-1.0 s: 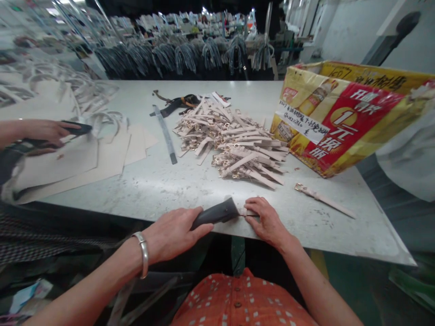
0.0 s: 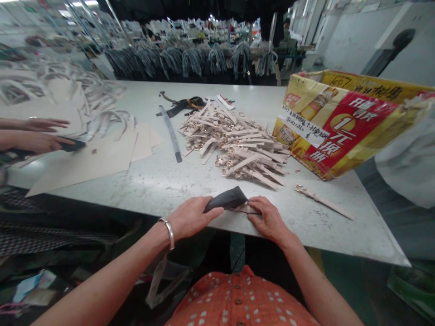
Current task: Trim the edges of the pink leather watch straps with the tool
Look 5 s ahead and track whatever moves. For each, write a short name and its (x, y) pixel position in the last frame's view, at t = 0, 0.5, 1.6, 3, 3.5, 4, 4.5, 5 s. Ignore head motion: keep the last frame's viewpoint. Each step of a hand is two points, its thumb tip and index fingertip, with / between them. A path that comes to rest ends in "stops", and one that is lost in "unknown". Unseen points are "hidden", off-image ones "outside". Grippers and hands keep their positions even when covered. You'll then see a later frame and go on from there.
black electric trimmer: (226, 200) (222, 204) (232, 223) (236, 215) (227, 217) (228, 207) (227, 212) (235, 213)
pink leather strap with buckle: (249, 210) (243, 211) (257, 220) (264, 218) (257, 216) (252, 217) (257, 216) (263, 218)
left hand: (222, 208)/(213, 214) (218, 212)/(210, 221) (226, 237)/(216, 233) (231, 226)/(224, 221) (222, 226)/(215, 227) (225, 219)/(217, 224) (222, 220)/(214, 222) (228, 227)/(233, 213)
right hand: (250, 215)/(244, 208) (247, 213)/(245, 210) (256, 222)/(254, 224) (263, 222)/(261, 224) (261, 221)/(258, 224) (259, 221)/(259, 222) stops

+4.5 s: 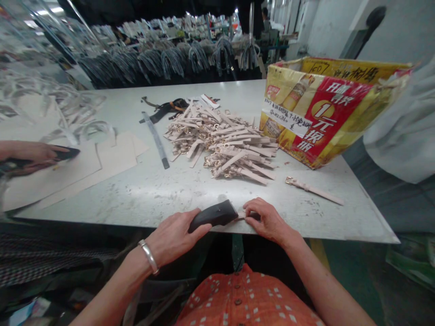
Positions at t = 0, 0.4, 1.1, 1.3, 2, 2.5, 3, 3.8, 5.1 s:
black electric trimmer: (215, 216) (223, 215) (221, 220) (216, 220) (203, 228) (196, 229) (198, 223) (207, 216) (203, 216)
pink leather strap with buckle: (245, 216) (251, 216) (284, 190) (308, 175) (312, 184) stops
pink leather strap with buckle: hidden hidden hidden hidden hidden (229, 201) (233, 212) stops
left hand: (209, 225)/(203, 227) (216, 231)/(221, 215) (215, 233)/(219, 222) (213, 234)/(215, 222) (198, 243)/(200, 231) (193, 245)/(195, 231) (194, 236)/(195, 230) (201, 228)/(199, 224) (197, 228)/(195, 226)
right hand: (249, 219)/(248, 222) (247, 221)/(249, 221) (287, 192)/(285, 185) (310, 179)/(311, 174) (226, 168)/(222, 167) (234, 203)/(229, 197) (237, 214)/(234, 210) (233, 212)/(229, 210) (231, 204)/(229, 208)

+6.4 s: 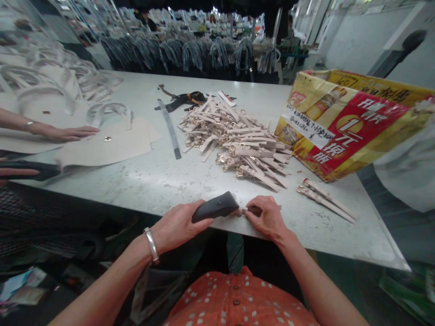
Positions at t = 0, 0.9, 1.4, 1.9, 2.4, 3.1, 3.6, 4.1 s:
black electric trimmer: (216, 207) (220, 210) (228, 215) (227, 214) (215, 215) (214, 222) (226, 226) (209, 219)
pink leather strap with buckle: (245, 212) (249, 217) (253, 218) (252, 217) (248, 217) (247, 228) (255, 227) (322, 193)
left hand: (212, 219)/(207, 217) (214, 223)/(210, 219) (222, 225)/(219, 221) (221, 226)/(217, 221) (208, 226)/(204, 224) (207, 235)/(204, 232) (218, 239)/(216, 235) (203, 233)/(202, 227)
right hand: (248, 212)/(248, 212) (249, 220)/(251, 222) (252, 220)/(250, 223) (249, 218)/(249, 219) (247, 217)/(246, 214) (252, 226)/(248, 227) (251, 226)/(253, 226) (315, 193)/(320, 192)

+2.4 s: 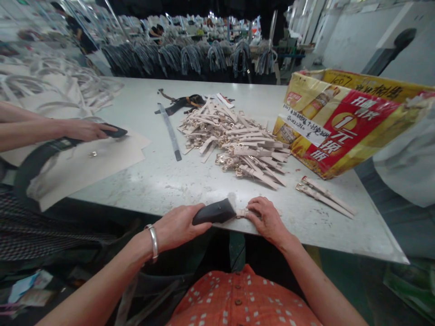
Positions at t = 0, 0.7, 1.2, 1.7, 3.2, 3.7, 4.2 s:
black electric trimmer: (215, 213) (214, 219) (226, 223) (209, 217) (207, 212) (214, 214) (204, 209)
pink leather strap with buckle: (247, 214) (245, 224) (253, 223) (317, 189) (324, 196) stops
pink leather strap with buckle: hidden hidden hidden hidden (254, 195) (252, 208) (243, 193)
left hand: (208, 224)/(205, 222) (207, 232)/(205, 230) (218, 236)/(216, 232) (203, 230)/(203, 225) (203, 226)/(201, 223) (209, 228)/(210, 222) (201, 225)/(200, 217)
right hand: (247, 215)/(245, 211) (251, 223)/(248, 224) (250, 224)/(252, 223) (312, 190)/(317, 188) (266, 196)/(253, 187) (266, 213)/(251, 196) (243, 199)/(240, 192)

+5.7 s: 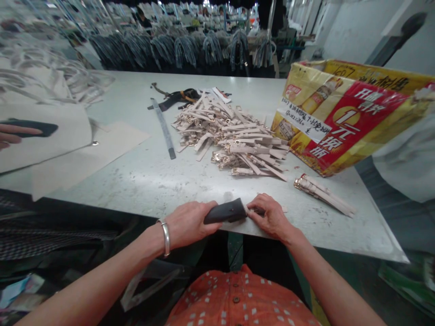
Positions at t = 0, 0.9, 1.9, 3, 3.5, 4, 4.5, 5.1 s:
black electric trimmer: (225, 212) (226, 213) (239, 216) (242, 199) (233, 198) (241, 200) (223, 205) (223, 206)
pink leather strap with buckle: (252, 211) (254, 210) (261, 210) (260, 209) (253, 208) (261, 206) (253, 208) (252, 210)
left hand: (219, 223)/(217, 216) (219, 226)/(216, 221) (232, 229)/(228, 220) (238, 208)/(232, 204) (229, 208)/(223, 206) (237, 208)/(230, 206) (218, 216)/(213, 215) (218, 219)/(214, 218)
right hand: (249, 212)/(247, 211) (250, 213)/(247, 206) (267, 218)/(250, 194) (257, 213)/(252, 206) (256, 212)/(251, 207) (259, 212)/(254, 209) (253, 209)/(250, 206) (253, 205)/(251, 210)

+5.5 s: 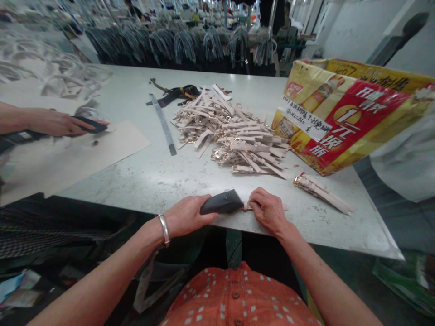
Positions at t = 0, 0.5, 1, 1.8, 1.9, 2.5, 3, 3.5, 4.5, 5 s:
black electric trimmer: (222, 203) (222, 203) (220, 203) (231, 201) (234, 200) (246, 197) (247, 198) (242, 198) (223, 195) (226, 192)
pink leather strap with buckle: (251, 206) (250, 206) (249, 203) (254, 206) (254, 206) (259, 205) (260, 205) (257, 207) (252, 205) (250, 202)
left hand: (218, 215)/(214, 213) (217, 216)/(213, 214) (214, 215)/(211, 214) (225, 210)/(219, 207) (227, 208)/(220, 205) (241, 203)/(231, 201) (242, 201)/(232, 199) (238, 208)/(230, 206) (222, 207)/(215, 204) (223, 204)/(218, 203)
right hand: (253, 203)/(250, 207) (254, 201)/(251, 204) (253, 200)/(251, 204) (252, 200)/(247, 203) (252, 199)/(249, 204) (264, 206)/(254, 183) (263, 205)/(252, 183) (263, 206)/(251, 183) (262, 206)/(250, 190) (250, 206)/(246, 202)

